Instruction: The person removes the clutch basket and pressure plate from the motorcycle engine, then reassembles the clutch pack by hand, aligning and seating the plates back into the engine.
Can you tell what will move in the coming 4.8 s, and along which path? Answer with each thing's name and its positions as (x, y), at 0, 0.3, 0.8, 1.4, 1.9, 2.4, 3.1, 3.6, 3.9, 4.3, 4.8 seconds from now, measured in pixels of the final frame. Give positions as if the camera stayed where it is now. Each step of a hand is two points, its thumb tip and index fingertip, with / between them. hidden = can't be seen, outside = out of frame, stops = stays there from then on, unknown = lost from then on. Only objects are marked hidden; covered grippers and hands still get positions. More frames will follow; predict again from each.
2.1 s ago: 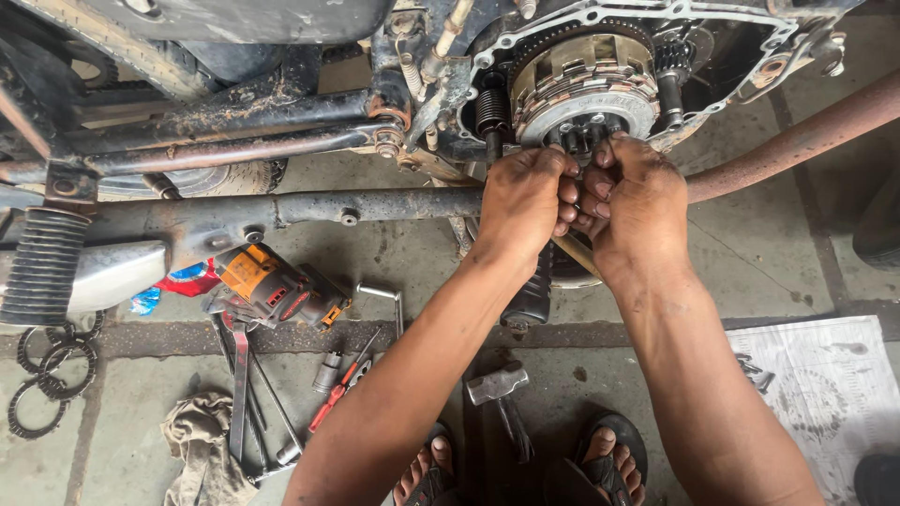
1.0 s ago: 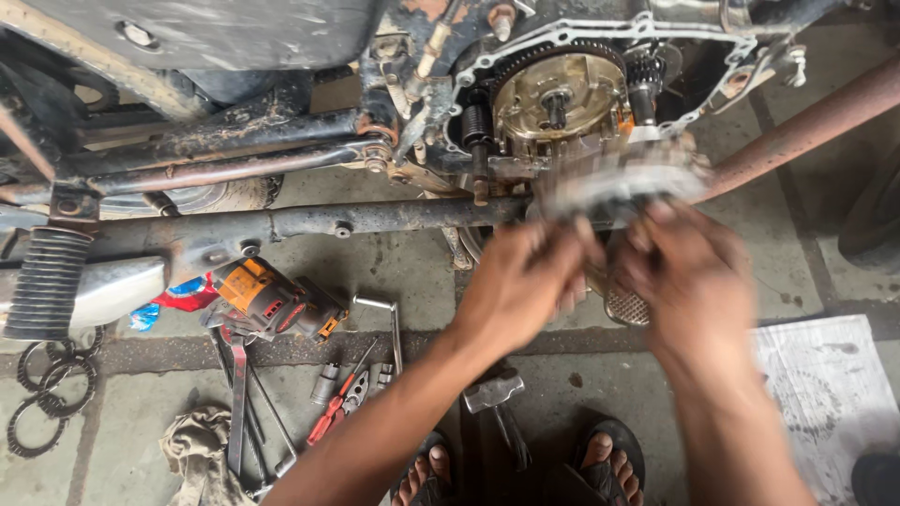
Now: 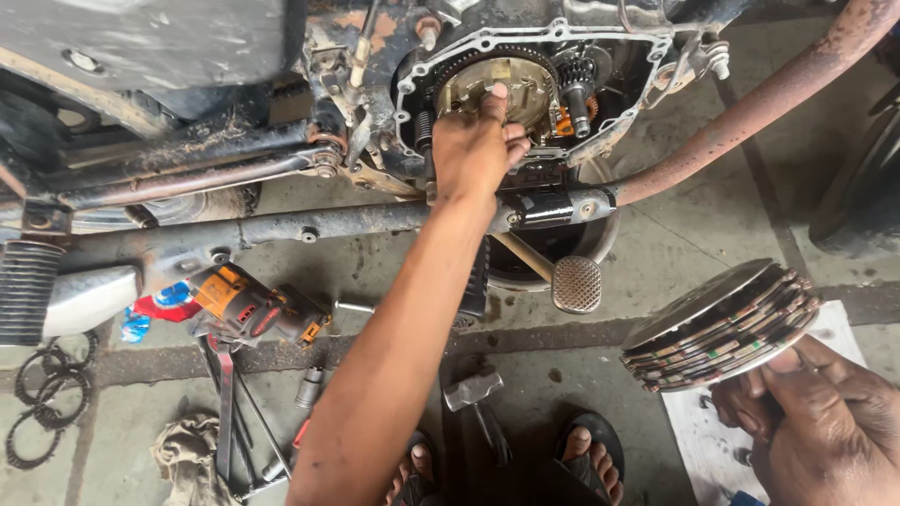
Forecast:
round clutch plate pack: (721, 329) (715, 324) (702, 316) (585, 398) (567, 396) (575, 403) (596, 413) (631, 429) (641, 435) (641, 441) (641, 450)
left hand: (500, 89)/(509, 111) (497, 91)/(509, 116) (499, 82)/(513, 115) (540, 370)/(609, 301) (504, 340)/(584, 330) (529, 352)/(593, 341) (564, 362)/(618, 358) (608, 379)/(654, 381) (621, 383)/(663, 386) (625, 392)/(665, 392) (632, 403)/(665, 404)
right hand: (784, 360)/(738, 355) (777, 358)/(736, 359) (774, 349)/(722, 340) (606, 415)/(608, 415) (611, 410)/(632, 425) (617, 423)/(621, 410) (637, 447)/(646, 426) (667, 459)/(668, 448) (681, 471)/(680, 458) (677, 470)/(680, 463) (680, 470)/(681, 466)

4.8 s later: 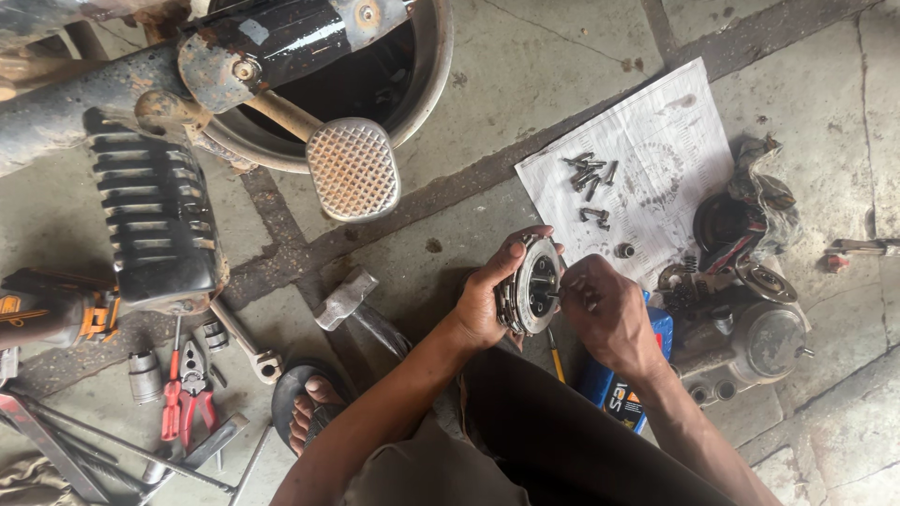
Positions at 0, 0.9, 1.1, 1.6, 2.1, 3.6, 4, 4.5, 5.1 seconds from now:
round clutch plate pack: (530, 285) (527, 282) (527, 283) (525, 283) (520, 287) (521, 290) (515, 279) (503, 279) (476, 322)
small steel bolt: (550, 294) (551, 290) (554, 290) (611, 262) (600, 254) stops
small steel bolt: hidden hidden hidden hidden hidden (545, 281) (603, 260) (588, 264) (588, 264)
left hand: (512, 246)/(546, 229) (510, 245)/(543, 227) (510, 247)/(544, 229) (508, 246)/(538, 227) (516, 249)/(537, 228) (519, 257)/(538, 234) (480, 241)/(528, 227) (461, 234)/(536, 208) (434, 336)/(442, 269)
right hand: (569, 290)/(569, 284) (565, 292)/(568, 289) (571, 303)/(569, 296) (622, 267)/(629, 267) (548, 287)/(550, 282) (556, 290)/(556, 292) (605, 263)/(612, 264) (487, 312)/(524, 214) (505, 299)/(477, 270)

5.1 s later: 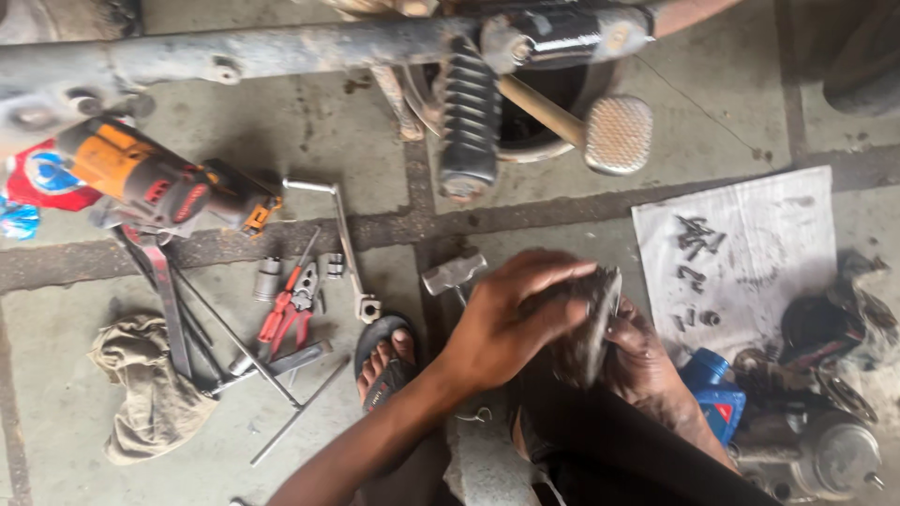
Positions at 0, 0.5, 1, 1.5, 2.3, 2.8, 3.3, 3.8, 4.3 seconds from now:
round clutch plate pack: (588, 327) (556, 332) (559, 340) (562, 356) (548, 345) (494, 313) (485, 307) (478, 314) (483, 317)
left hand: (580, 313)/(590, 265) (534, 351)/(531, 308) (524, 371)/(526, 328) (523, 359)/(535, 307) (520, 328)/(527, 299) (488, 326)/(472, 282) (480, 324)/(460, 281) (472, 328)/(455, 287) (479, 322)/(467, 283)
right hand: (609, 321)/(580, 291) (579, 327)/(559, 276) (571, 338)/(566, 266) (562, 361)/(572, 259) (556, 350)/(558, 264) (523, 316)/(524, 293) (509, 318)/(507, 298) (496, 321)/(495, 303) (494, 322)/(497, 305)

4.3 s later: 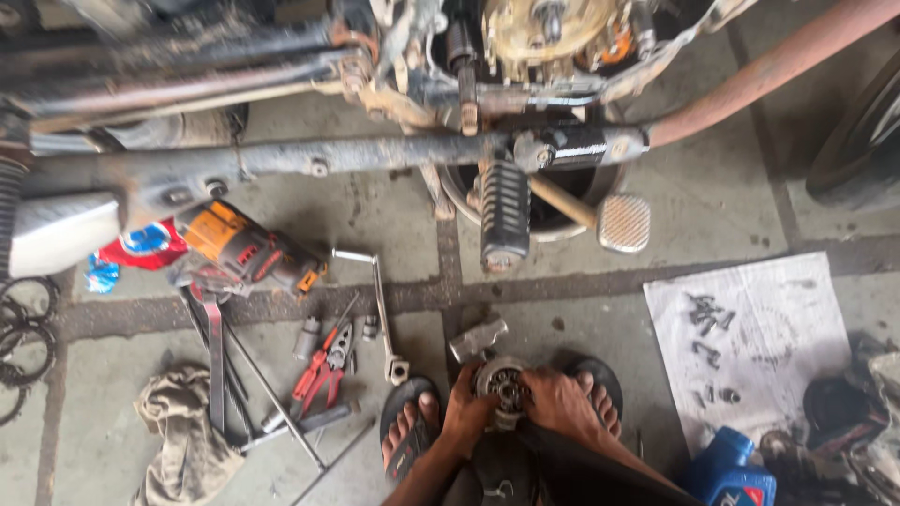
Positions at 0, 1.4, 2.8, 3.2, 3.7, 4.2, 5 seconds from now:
round clutch plate pack: (503, 388) (508, 405) (499, 378) (502, 383) (554, 380) (568, 381) (574, 382)
small steel bolt: (713, 395) (713, 395) (713, 395) (713, 395) (715, 408) (624, 381) (618, 371)
left hand: (501, 393)/(489, 354) (492, 409)/(494, 362) (487, 385)/(473, 344) (492, 391)/(486, 351) (543, 392)/(534, 351) (562, 396)/(554, 340) (568, 400)/(559, 342)
right hand: (514, 394)/(518, 377) (553, 22)/(557, 51) (669, 362)/(664, 343) (715, 430)/(720, 422) (691, 399)/(690, 398) (601, 393)/(602, 373) (601, 393)/(609, 371)

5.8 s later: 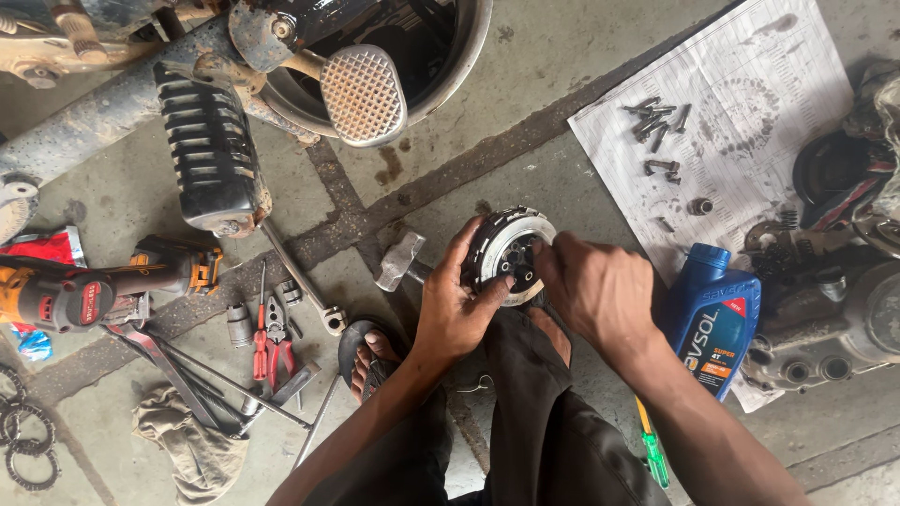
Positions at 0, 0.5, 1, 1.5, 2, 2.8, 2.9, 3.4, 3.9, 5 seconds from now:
small steel bolt: (662, 225) (662, 225) (662, 225) (635, 253) (609, 280) (525, 270) (526, 270) (528, 269) (525, 268) (524, 282)
left hand: (508, 281)/(482, 217) (506, 280)/(479, 218) (510, 286)/(487, 222) (501, 273)/(488, 233) (495, 265)/(474, 222) (508, 270)/(479, 212) (510, 271)/(481, 212) (515, 272)/(485, 210) stops
right hand: (538, 251)/(564, 263) (537, 260)/(562, 264) (540, 255)/(562, 264) (658, 214)/(673, 207) (623, 250)/(611, 238) (532, 289)/(536, 265) (534, 292)/(538, 265) (527, 277)/(551, 282) (525, 287)/(544, 280) (524, 292)/(545, 308)

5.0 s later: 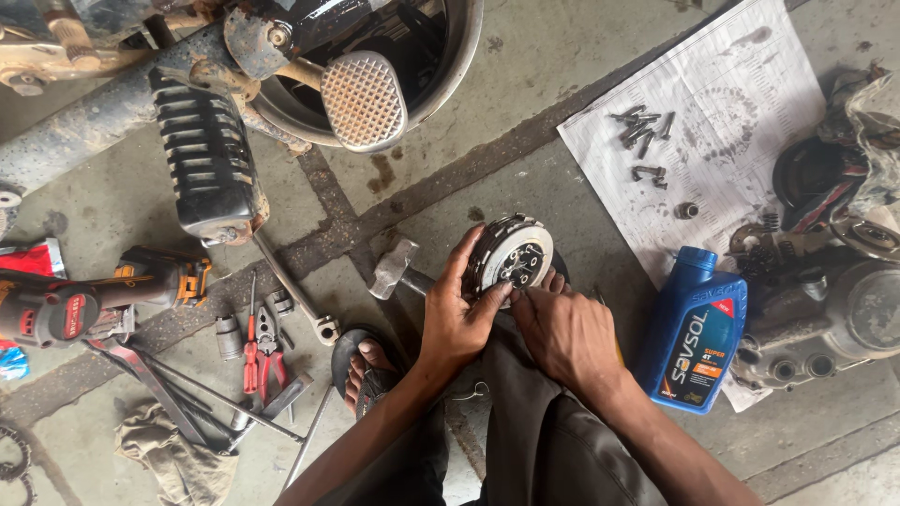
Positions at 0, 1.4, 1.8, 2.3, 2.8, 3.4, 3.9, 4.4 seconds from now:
round clutch plate pack: (510, 260) (523, 279) (499, 292) (501, 263) (510, 259) (489, 273) (510, 279) (529, 252)
left hand: (505, 283)/(477, 226) (507, 303)/(489, 241) (405, 245)/(500, 234) (406, 228)/(499, 196) (430, 226)/(507, 183) (436, 235)/(483, 227) (474, 238)/(505, 244) (509, 276)/(510, 260)
right hand: (516, 297)/(537, 313) (559, 270)/(549, 236) (555, 288)/(544, 261) (510, 320)/(491, 215) (523, 317)/(507, 197) (512, 275)/(504, 247) (523, 276)/(531, 268) (547, 241)/(561, 234)

